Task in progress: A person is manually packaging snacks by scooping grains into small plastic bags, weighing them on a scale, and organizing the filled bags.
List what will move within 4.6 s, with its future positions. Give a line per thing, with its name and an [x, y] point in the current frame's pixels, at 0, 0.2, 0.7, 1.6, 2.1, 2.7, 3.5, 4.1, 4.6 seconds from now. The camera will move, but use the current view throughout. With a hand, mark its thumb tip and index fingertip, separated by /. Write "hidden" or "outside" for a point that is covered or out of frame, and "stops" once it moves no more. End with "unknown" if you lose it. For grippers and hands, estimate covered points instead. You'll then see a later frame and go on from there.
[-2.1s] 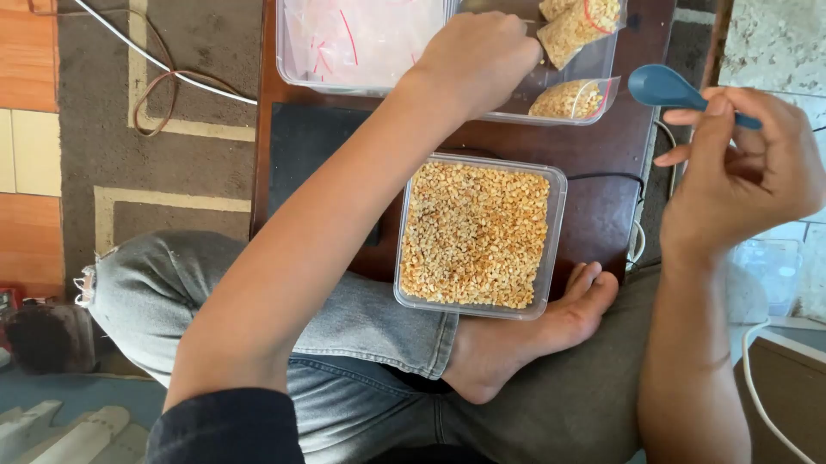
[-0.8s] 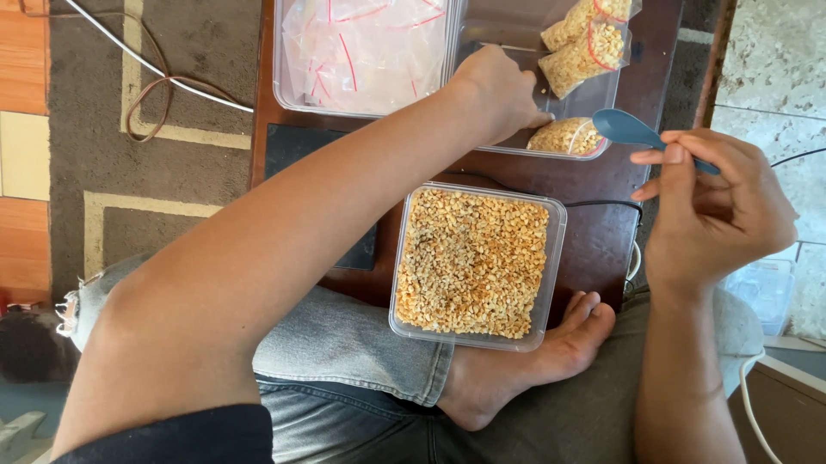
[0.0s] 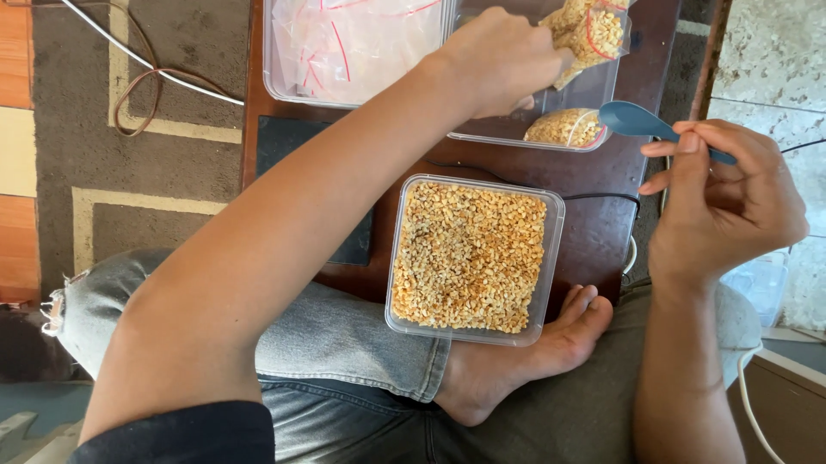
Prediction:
left hand: [523, 97]/[541, 68] [504, 77]/[511, 74] [504, 84]/[543, 82] [457, 90]/[472, 113] [474, 90]/[510, 98] [495, 89]/[498, 84] [463, 76]/[480, 82] [464, 73]/[484, 82] [469, 73]/[481, 85]

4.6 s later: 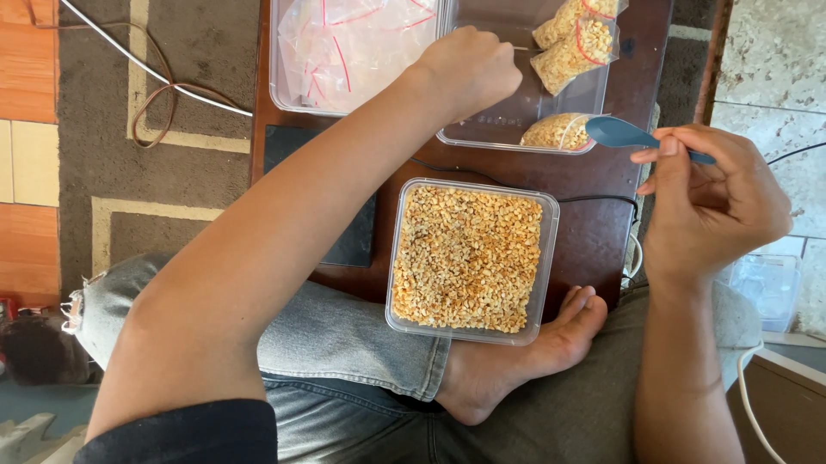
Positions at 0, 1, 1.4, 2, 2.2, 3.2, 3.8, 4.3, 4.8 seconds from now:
blue plastic spoon: [639, 138] [588, 178] [496, 212] [492, 228] [497, 224] [508, 210] [478, 233] [507, 209] [528, 198]
left hand: [468, 81]/[480, 92] [451, 216]/[451, 232] [393, 256]/[398, 247] [468, 113]/[491, 94] [464, 120]/[488, 104] [504, 150]/[488, 146] [406, 261]/[400, 266] [169, 198]/[159, 199] [201, 206]/[183, 200]
right hand: [680, 129]/[677, 134] [630, 166]/[626, 173] [510, 208]/[509, 201] [503, 229]/[497, 216] [510, 223]/[508, 213] [522, 201]/[521, 195] [491, 218]/[480, 207] [528, 178]/[524, 176] [553, 168]/[551, 163]

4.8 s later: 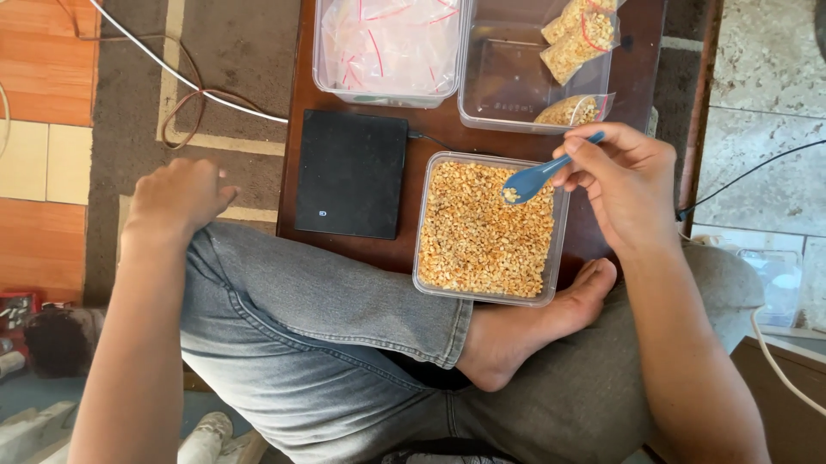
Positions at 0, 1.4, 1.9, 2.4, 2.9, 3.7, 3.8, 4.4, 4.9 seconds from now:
blue plastic spoon: [543, 171] [500, 207] [562, 157] [652, 104] [556, 166] [495, 217] [497, 215] [630, 126] [644, 106]
left hand: [237, 191]/[219, 186] [237, 191]/[229, 189] [242, 191]/[233, 191] [246, 192]/[235, 191] [243, 190]/[238, 186] [240, 192]/[236, 188] [241, 192]/[236, 187] [243, 190]/[234, 194] [241, 191]/[237, 187]
right hand: [566, 143]/[565, 138] [513, 181]/[511, 176] [588, 133]/[586, 124] [698, 91]/[687, 88] [593, 141]/[581, 154] [503, 194]/[500, 189] [509, 189]/[505, 183] [666, 101]/[665, 94] [682, 102]/[669, 96]

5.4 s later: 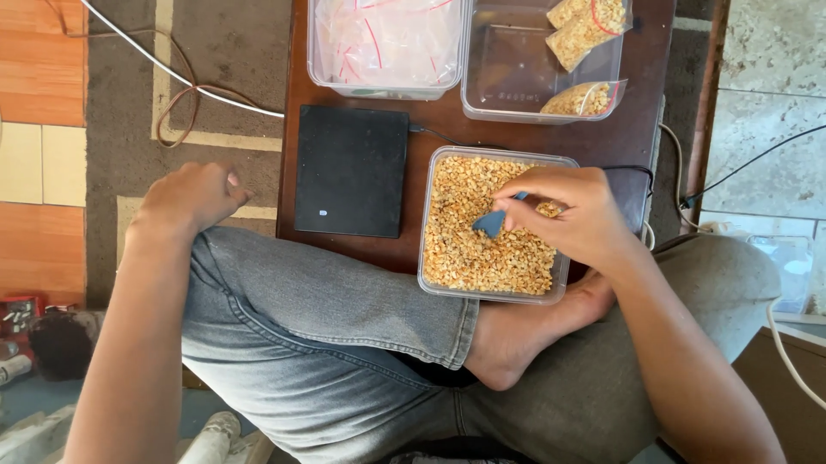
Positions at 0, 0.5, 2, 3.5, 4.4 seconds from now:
blue plastic spoon: [494, 219] [524, 190] [590, 140] [666, 94] [495, 218]
right hand: [496, 205]/[493, 198] [543, 156]/[541, 152] [636, 120]/[616, 133] [710, 85]/[705, 79] [502, 201]/[496, 194]

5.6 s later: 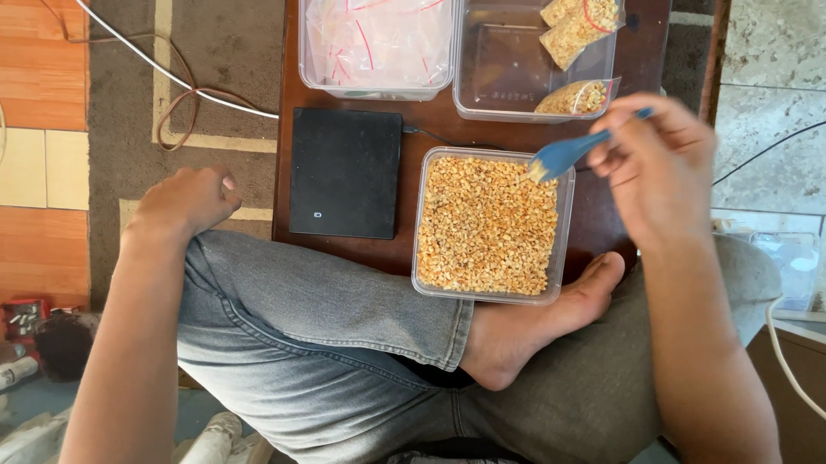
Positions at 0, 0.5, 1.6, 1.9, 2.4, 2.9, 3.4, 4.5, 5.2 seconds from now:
blue plastic spoon: [577, 147] [645, 90] [517, 194] [528, 182] [637, 115] [650, 94] [485, 218] [512, 198] [649, 91]
right hand: [608, 119]/[605, 110] [688, 77]/[676, 76] [537, 162]/[532, 156] [552, 149]/[546, 149] [679, 91]/[678, 83] [686, 85]/[674, 84] [490, 207]/[484, 201] [529, 165]/[525, 163] [696, 74]/[687, 71]

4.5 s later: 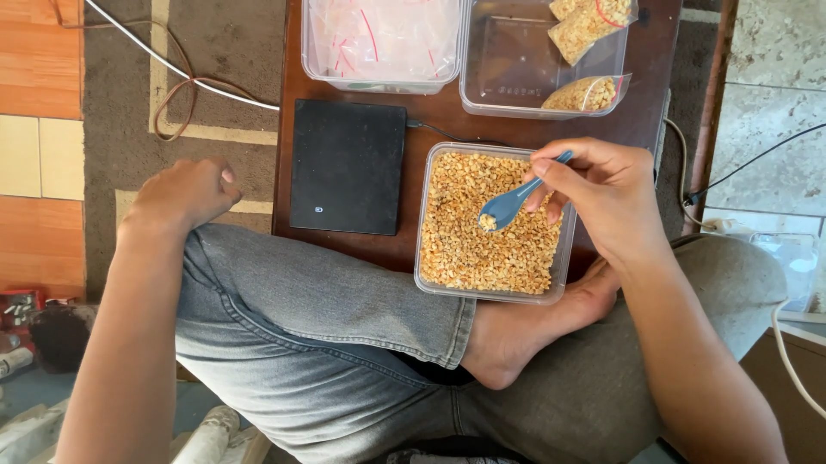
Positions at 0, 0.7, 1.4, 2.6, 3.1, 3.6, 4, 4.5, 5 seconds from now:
blue plastic spoon: [518, 196] [661, 89] [489, 216] [669, 91] [541, 167] [506, 204] [531, 178] [685, 84] [687, 87]
left hand: [225, 187]/[230, 184] [222, 185]/[225, 190] [224, 182]/[227, 186] [223, 183]/[223, 193] [225, 184]/[227, 188] [224, 186]/[227, 191] [226, 190]/[231, 189] [223, 179]/[222, 191] [374, 127]/[359, 132]
right hand: [536, 162]/[532, 160] [710, 72]/[701, 69] [489, 204]/[487, 201] [717, 78]/[712, 76] [569, 145]/[563, 151] [517, 179]/[515, 175] [558, 149]/[555, 140] [748, 70]/[740, 69] [742, 86]/[730, 82]

